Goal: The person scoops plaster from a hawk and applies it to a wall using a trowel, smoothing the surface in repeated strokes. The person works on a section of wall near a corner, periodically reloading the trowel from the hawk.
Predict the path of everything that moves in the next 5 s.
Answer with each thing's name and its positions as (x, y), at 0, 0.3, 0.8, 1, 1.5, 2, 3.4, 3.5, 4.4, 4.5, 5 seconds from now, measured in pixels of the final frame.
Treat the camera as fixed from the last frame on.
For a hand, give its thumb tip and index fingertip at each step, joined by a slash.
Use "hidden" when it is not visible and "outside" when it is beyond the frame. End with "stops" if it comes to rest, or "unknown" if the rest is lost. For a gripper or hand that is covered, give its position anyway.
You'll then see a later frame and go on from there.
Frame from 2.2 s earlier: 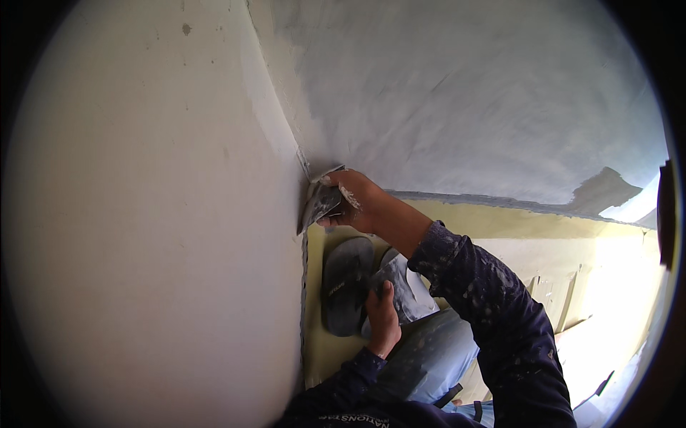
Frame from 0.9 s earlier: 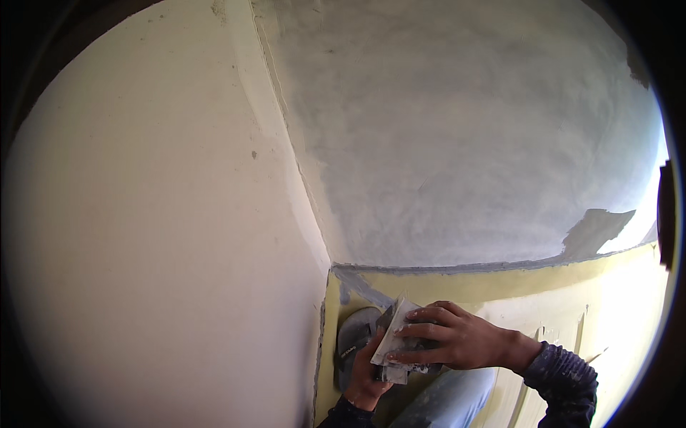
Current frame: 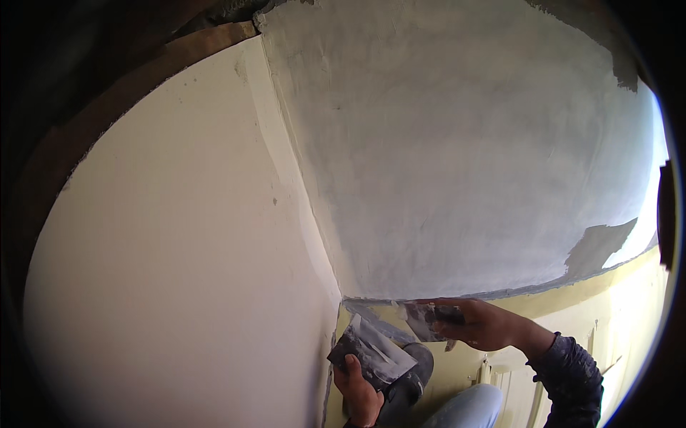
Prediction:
steel plastering scraper blade: (431, 321) (344, 248) (317, 250) (290, 210) (340, 199) (409, 292) (313, 261) (322, 274) (420, 378) (434, 350) (352, 314)
steel plastering scraper blade: (371, 352) (386, 354) (390, 355) (389, 355) (392, 357) (369, 356) (430, 380) (434, 385) (402, 367) (396, 367) (424, 384)
left hand: (347, 353)/(345, 344) (361, 351)/(366, 343) (369, 350)/(375, 346) (370, 350)/(377, 347) (369, 349)/(380, 344) (357, 355)/(371, 344) (416, 368)/(430, 366) (422, 373)/(435, 370) (392, 364)/(414, 358) (383, 361)/(403, 356) (411, 373)/(427, 372)
right hand: (432, 332)/(417, 319) (334, 262)/(339, 251) (321, 227)/(313, 238) (295, 169)/(287, 184) (346, 196)/(326, 182) (431, 309)/(393, 297) (338, 271)/(311, 251) (344, 287)/(319, 269) (441, 385)/(408, 389) (447, 368)/(420, 361) (358, 300)/(356, 307)

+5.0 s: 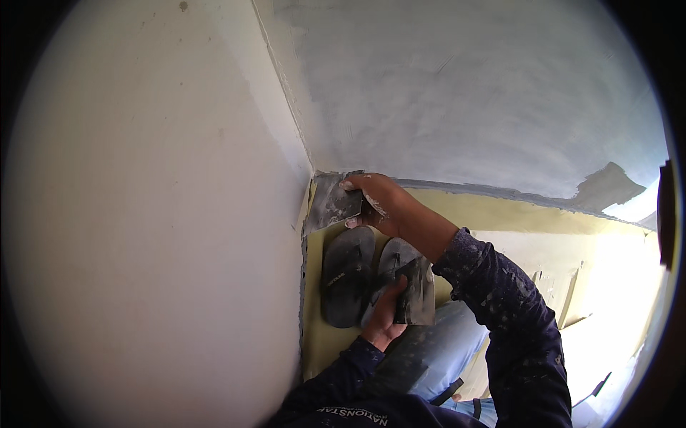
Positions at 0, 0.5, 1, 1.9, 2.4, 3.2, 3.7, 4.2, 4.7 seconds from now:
steel plastering scraper blade: (332, 200) (323, 195) (294, 152) (439, 312) (549, 308) (599, 391) (544, 359) (548, 356) (542, 358)
steel plastering scraper blade: (416, 292) (417, 295) (420, 291) (423, 273) (425, 263) (552, 289) (530, 295) (534, 303) (540, 309)
left hand: (401, 277)/(418, 278) (401, 279)/(418, 278) (406, 280)/(423, 280) (361, 293)/(377, 289) (423, 259)/(436, 264) (560, 276)/(559, 276) (541, 282)/(538, 282) (541, 290)/(543, 296) (547, 297)/(549, 302)
right hand: (340, 182)/(337, 191) (326, 174)/(323, 183) (295, 112)/(291, 127) (445, 332)/(427, 337) (551, 320)/(550, 303) (596, 395)/(600, 387) (535, 367)/(542, 359) (537, 364)/(542, 357) (542, 364)/(543, 359)

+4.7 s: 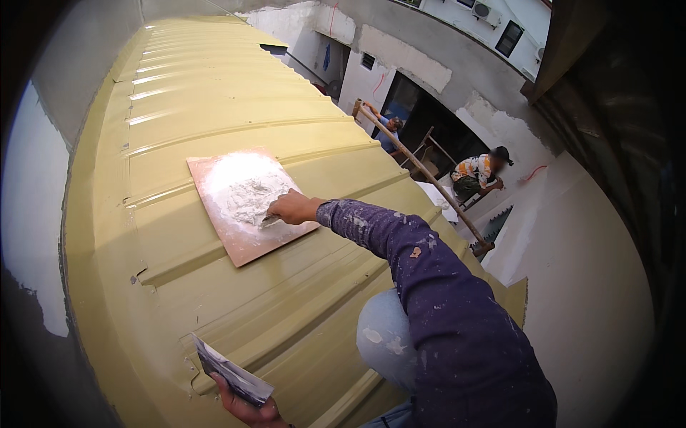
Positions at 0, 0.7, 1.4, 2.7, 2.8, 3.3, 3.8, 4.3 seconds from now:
steel plastering scraper blade: (271, 219) (268, 216) (263, 228) (263, 229) (268, 235) (269, 208) (291, 214) (272, 235)
steel plastering scraper blade: (230, 372) (254, 367) (253, 370) (260, 365) (260, 364) (254, 330) (260, 242) (251, 261)
left hand: (213, 380)/(211, 356) (234, 374)/(234, 360) (239, 375)/(245, 358) (242, 372)/(246, 353) (243, 372)/(246, 353) (233, 331)/(237, 319) (239, 241)/(251, 232) (231, 258)/(241, 242)
right hand: (278, 215)/(272, 216) (279, 219)/(276, 214) (275, 229)/(267, 229) (274, 230)/(264, 229) (274, 229)/(266, 228) (271, 211)/(262, 208) (292, 226)/(272, 215) (293, 250)/(269, 253)

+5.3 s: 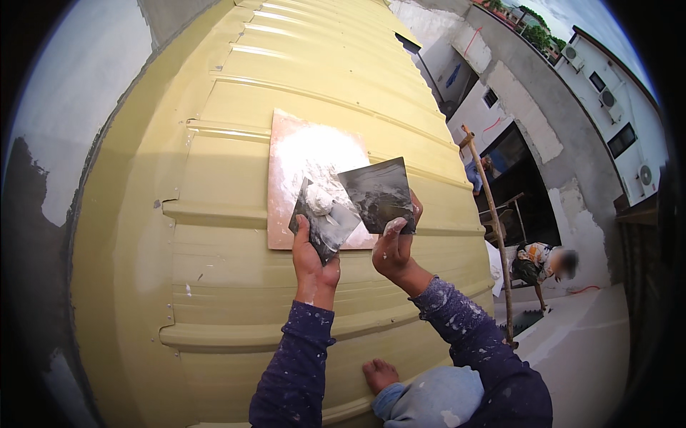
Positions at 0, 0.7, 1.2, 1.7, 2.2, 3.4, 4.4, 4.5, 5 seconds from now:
steel plastering scraper blade: (379, 196) (339, 205) (373, 198) (361, 271) (214, 297) (46, 127) hidden hidden (141, 417)
steel plastering scraper blade: (324, 220) (302, 225) (314, 250) (294, 275) (140, 336) (222, 346) (258, 330) (259, 332) (141, 358)
left hand: (299, 215)/(311, 206) (287, 216)/(297, 209) (294, 235)/(309, 228) (272, 258)/(293, 250) (112, 339)/(115, 314) (197, 345)/(207, 331) (235, 338)/(250, 324) (231, 334)/(244, 321) (143, 381)/(148, 355)
right hand: (391, 222)/(393, 188) (338, 231)/(339, 205) (381, 173)/(377, 182) (341, 249)/(346, 244) (255, 317)/(205, 320) (44, 138)/(48, 139) unknown

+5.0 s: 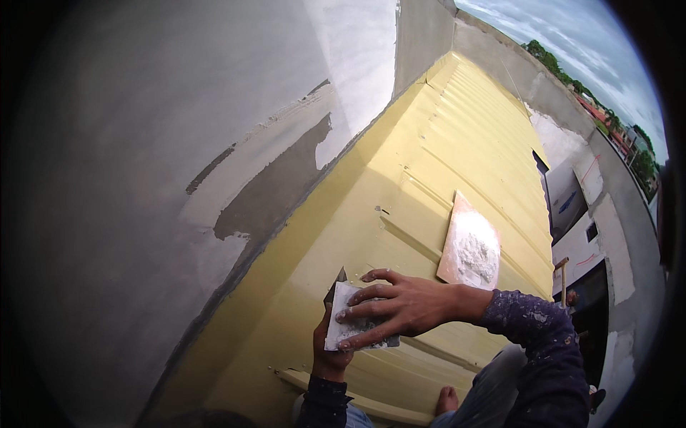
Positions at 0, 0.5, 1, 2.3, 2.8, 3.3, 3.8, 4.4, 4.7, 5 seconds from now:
steel plastering scraper blade: (358, 318) (366, 171) (341, 98) (181, 255) (356, 327) (379, 281) (354, 124) (327, 91) (243, 152) (185, 253)
steel plastering scraper blade: (337, 291) (344, 312) (368, 314) (386, 311) (323, 295) (331, 310) (329, 313) (364, 315) (363, 309) (361, 303)
left hand: (321, 308)/(343, 292) (321, 306)/(330, 293) (349, 306)/(358, 299) (368, 312)/(374, 306) (312, 305)/(340, 287) (305, 308)/(306, 292) (306, 307)/(306, 299) (344, 306)/(350, 300) (359, 310)/(364, 306) (345, 311)/(351, 303)
right hand: (379, 330)/(342, 345) (370, 185)/(362, 166) (337, 106)/(336, 95) (189, 271)/(176, 223) (379, 333)/(345, 355) (405, 309)/(367, 305) (354, 132)/(345, 130) (322, 97)/(326, 91) (239, 179)/(252, 144) (198, 276)/(178, 236)

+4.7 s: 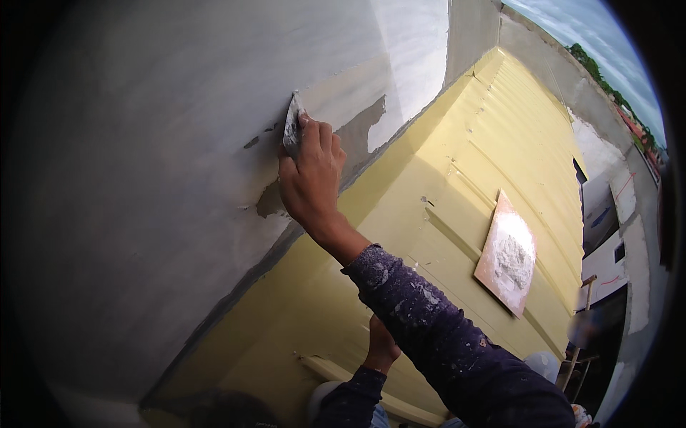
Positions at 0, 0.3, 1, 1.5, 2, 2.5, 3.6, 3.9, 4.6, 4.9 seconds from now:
steel plastering scraper blade: (294, 126) (223, 229) (411, 254) (396, 61) (242, 168) (384, 280) (459, 275) (436, 274) (490, 280) (459, 283)
steel plastering scraper blade: (398, 302) (398, 296) (348, 308) (386, 302) (410, 270) (376, 307) (412, 280) (405, 289) (411, 286) (377, 283)
left hand: (395, 303)/(400, 299) (380, 302)/(387, 294) (322, 312)/(341, 302) (366, 294)/(375, 280) (392, 299)/(396, 287) (353, 293)/(370, 277) (384, 276)/(399, 261) (388, 279)/(402, 268) (381, 280)/(387, 266) (347, 297)/(336, 283)
right hand: (288, 154)/(304, 119) (234, 255)/(217, 211) (421, 280)/(393, 279) (395, 71)/(394, 63) (258, 197)/(253, 151) (399, 297)/(360, 301) (451, 298)/(457, 266) (441, 273)/(436, 257) (488, 258)/(480, 265) (478, 264)/(467, 266)

